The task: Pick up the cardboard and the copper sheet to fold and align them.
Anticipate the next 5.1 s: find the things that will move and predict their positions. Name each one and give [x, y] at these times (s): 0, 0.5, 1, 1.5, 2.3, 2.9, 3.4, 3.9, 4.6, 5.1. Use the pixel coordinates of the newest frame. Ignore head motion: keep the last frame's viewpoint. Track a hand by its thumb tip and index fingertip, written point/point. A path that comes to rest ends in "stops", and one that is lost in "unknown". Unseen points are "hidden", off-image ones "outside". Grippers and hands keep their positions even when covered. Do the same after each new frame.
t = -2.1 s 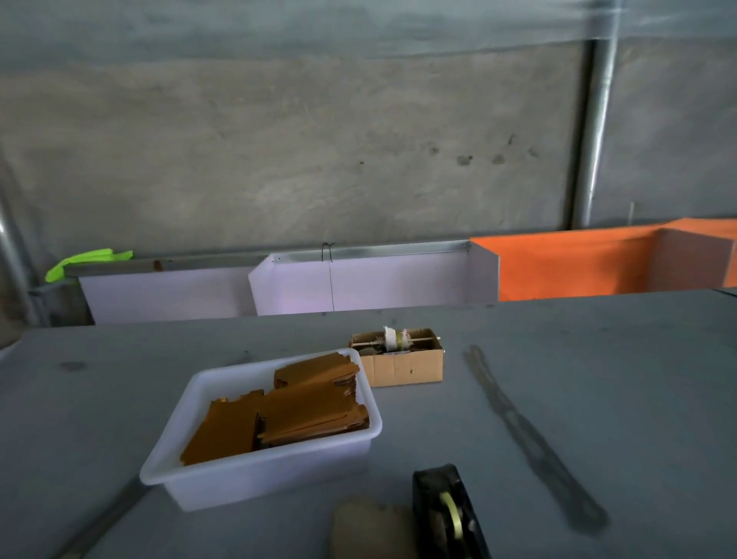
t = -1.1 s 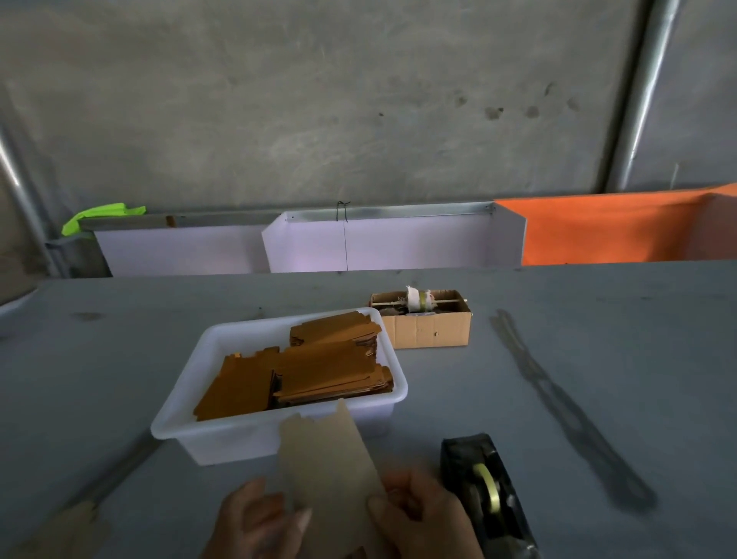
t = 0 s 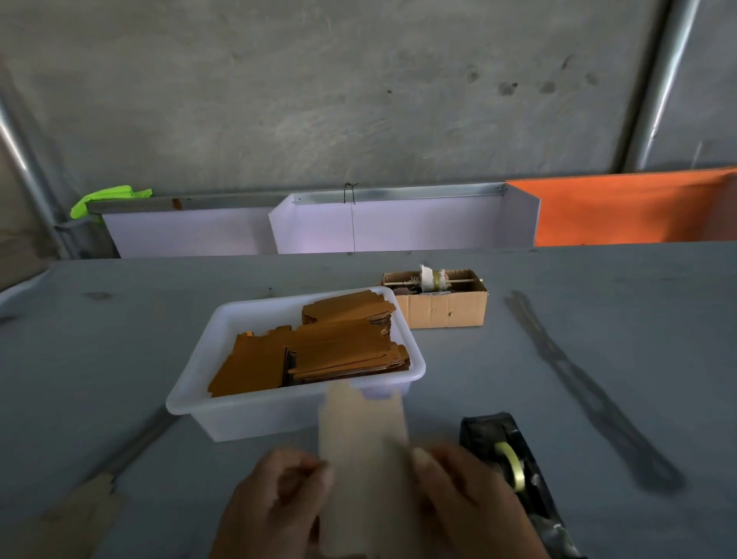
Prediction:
cardboard box blank with copper foil side: [367, 478] [386, 515] [406, 554] [401, 436] [425, 431] [411, 438] [416, 438] [425, 439] [451, 495] [450, 489]

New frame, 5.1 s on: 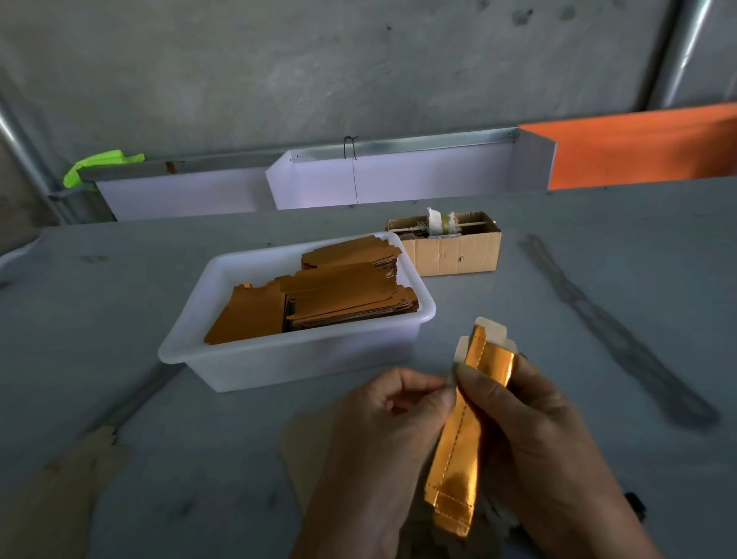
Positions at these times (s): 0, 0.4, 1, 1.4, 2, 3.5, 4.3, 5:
cardboard box blank with copper foil side: [468, 426] [467, 413] [454, 381] [447, 371] [434, 361] [433, 385] [425, 379] [414, 375]
left hand: [454, 385]/[465, 392] [451, 374]/[456, 379] [413, 353]/[419, 343] [414, 363]/[411, 344] [405, 376]/[398, 367] [440, 365]/[434, 368] [430, 354]/[413, 341] [437, 360]/[447, 366]
right hand: [463, 380]/[445, 365] [473, 379]/[457, 355] [481, 373]/[454, 349] [483, 367]/[449, 344] [482, 374]/[463, 349] [451, 386]/[448, 333] [455, 390]/[435, 369] [409, 412]/[416, 346]

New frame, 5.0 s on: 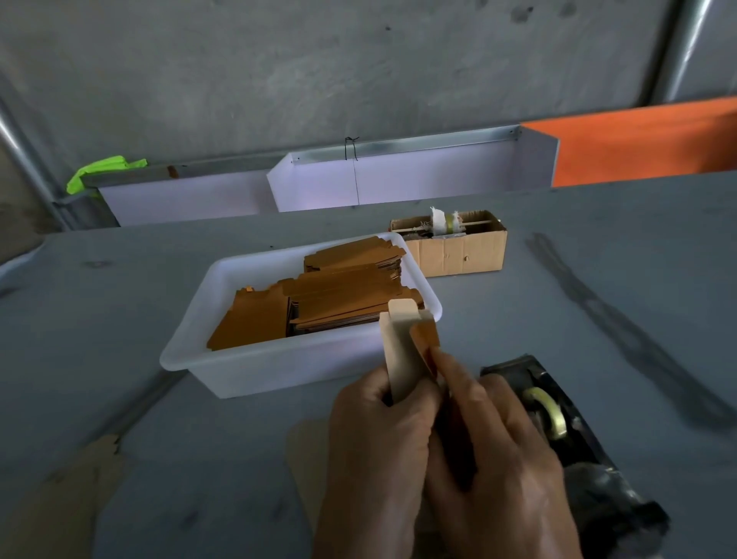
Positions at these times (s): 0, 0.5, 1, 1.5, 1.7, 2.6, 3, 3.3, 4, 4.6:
cardboard box blank with copper foil side: [424, 380] [428, 401] [471, 435] [474, 437] [488, 426] [480, 413] [482, 436] [470, 476] outside [467, 555]
left hand: [447, 364]/[458, 370] [437, 367]/[464, 384] [462, 407]/[469, 395] [457, 395]/[462, 373] [463, 442]/[458, 403] [470, 406]/[465, 386] [484, 440]/[483, 424] [476, 467]/[469, 440] outside [473, 540]/[482, 549]
right hand: [420, 419]/[424, 349] [421, 391]/[437, 329] [474, 388]/[450, 369] [473, 387]/[450, 379] [478, 384]/[452, 380] [478, 362]/[453, 369] [489, 377]/[465, 375] [485, 374]/[463, 394] [520, 521]/[498, 471] [568, 530]/[590, 490]

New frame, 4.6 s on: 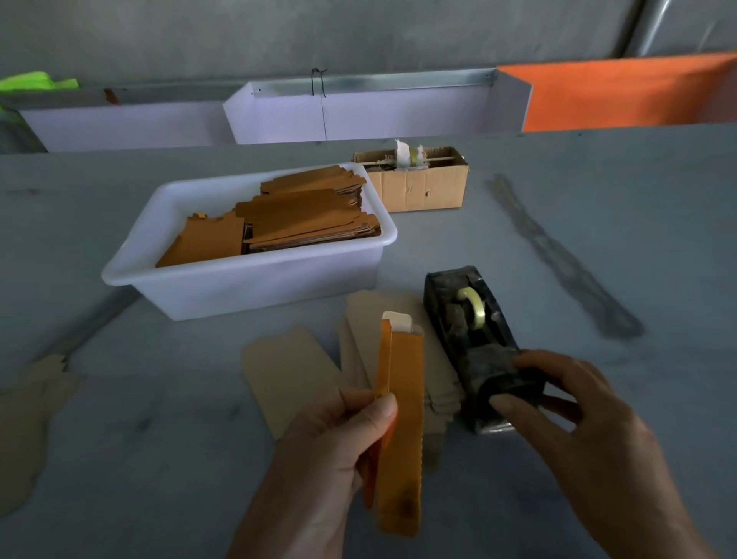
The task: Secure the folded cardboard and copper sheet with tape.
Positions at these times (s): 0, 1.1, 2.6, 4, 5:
cardboard box blank with copper foil side: [398, 424] [518, 472] [516, 449] [423, 394] [427, 385]
left hand: [404, 412]/[412, 419] [490, 468]/[477, 476] [363, 492]/[398, 453] [438, 351]/[435, 349] [436, 342]/[440, 339]
right hand: [488, 407]/[508, 372] [515, 373]/[496, 374] [517, 396]/[524, 409] [451, 364]/[446, 274] [471, 363]/[468, 273]

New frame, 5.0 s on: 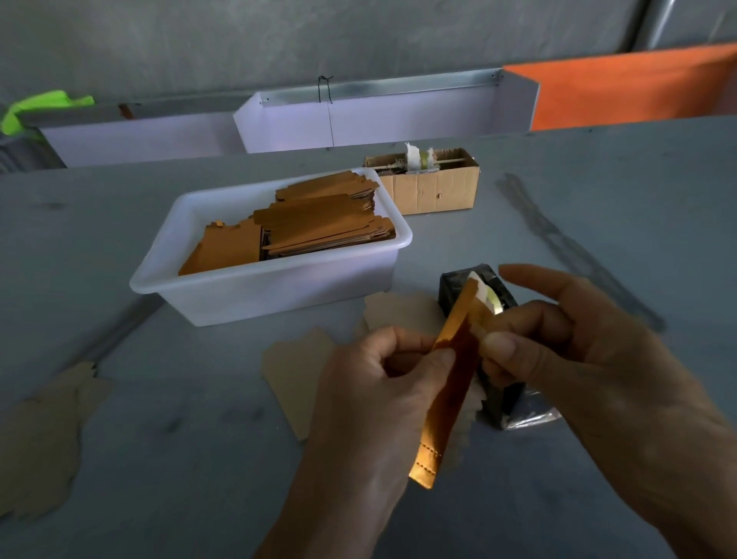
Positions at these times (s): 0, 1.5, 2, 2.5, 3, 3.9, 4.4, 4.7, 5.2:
cardboard box blank with copper foil side: [451, 383] [472, 352] [453, 338] [441, 402] [395, 327] [365, 304] [371, 240] [359, 260] [352, 276]
left hand: [458, 341]/[462, 338] [472, 348]/[466, 376] [455, 332]/[449, 349] [439, 363]/[445, 361] [395, 390]/[387, 367] [402, 409]/[349, 348] [323, 301]/[287, 255] [322, 302]/[294, 247] [261, 338]/[256, 279]
right hand: [496, 360]/[488, 273] [456, 381]/[471, 317] [449, 363]/[441, 323] [453, 365]/[435, 336] [400, 296]/[414, 262] [377, 285]/[391, 270] [393, 219]/[395, 218] [369, 237]/[376, 235] [365, 249]/[375, 243]

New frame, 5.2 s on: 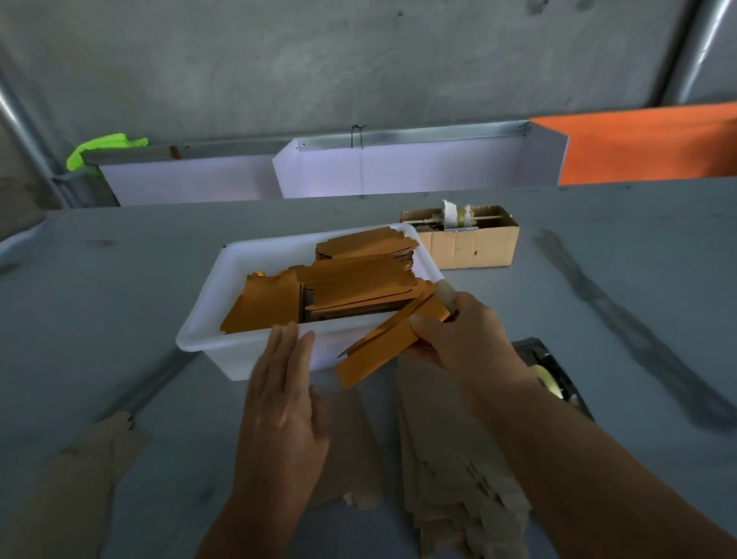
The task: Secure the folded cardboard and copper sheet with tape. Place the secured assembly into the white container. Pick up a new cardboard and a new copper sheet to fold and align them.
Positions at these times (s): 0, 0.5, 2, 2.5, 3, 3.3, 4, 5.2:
cardboard box blank with copper foil side: [391, 337] [389, 355] [510, 333] stops
flat brown cardboard box blank: [348, 449] [348, 449] [348, 449] [373, 452] [393, 453] [404, 454] [412, 426] [437, 412]
flat brown cardboard box blank: [71, 490] [121, 473] [165, 480] [192, 479] [273, 475] stops
left hand: [300, 403]/[299, 342] [215, 451]/[179, 425] unknown
right hand: [411, 316]/[421, 311] [408, 334]/[417, 334] unknown

